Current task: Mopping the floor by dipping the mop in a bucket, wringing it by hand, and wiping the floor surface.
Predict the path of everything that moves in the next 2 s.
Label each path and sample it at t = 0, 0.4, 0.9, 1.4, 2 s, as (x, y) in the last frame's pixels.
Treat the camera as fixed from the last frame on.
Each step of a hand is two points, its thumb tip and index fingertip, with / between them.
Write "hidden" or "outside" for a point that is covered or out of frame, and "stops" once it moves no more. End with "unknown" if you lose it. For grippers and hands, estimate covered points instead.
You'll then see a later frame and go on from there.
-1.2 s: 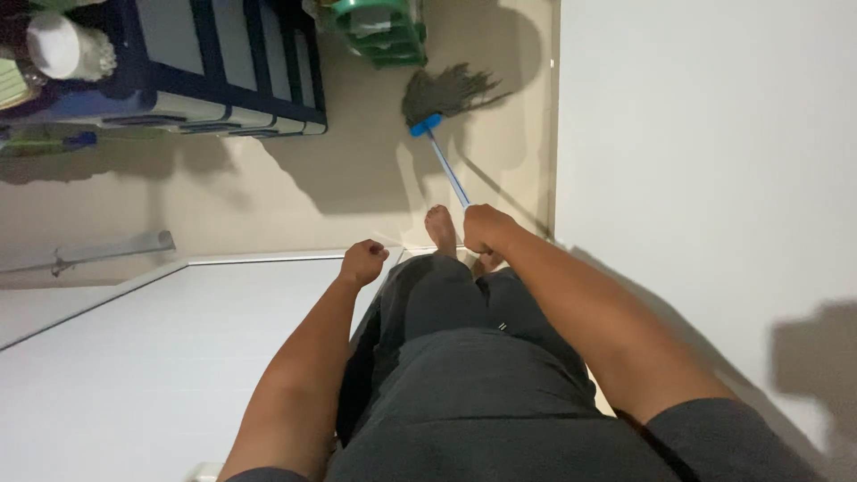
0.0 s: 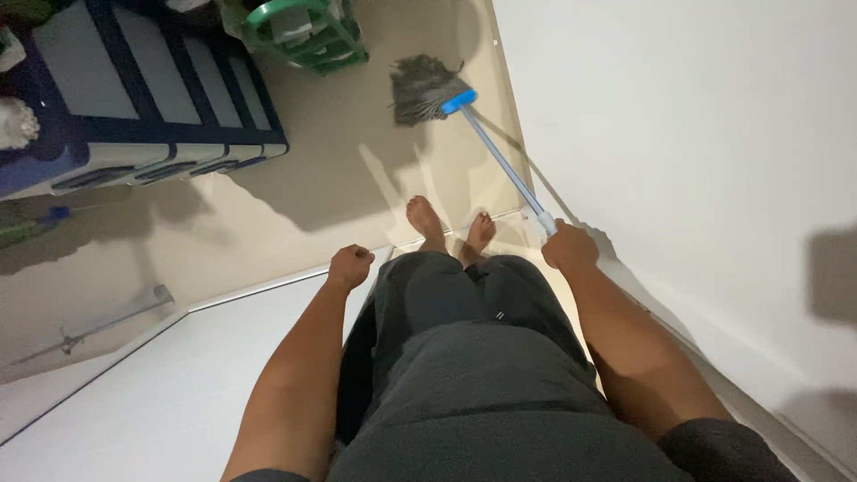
string mop with blue clamp and metal handle: (465, 111) (500, 129) (508, 172) (500, 211) (509, 231)
left hand: (375, 255)/(369, 253) (401, 251)/(395, 247) (428, 264)/(422, 256) (409, 279)/(404, 284) (435, 315)/(433, 313)
right hand: (551, 240)/(559, 222) (547, 268)/(557, 255) (539, 308)/(551, 295) (520, 341)/(536, 329) (535, 360)/(540, 354)

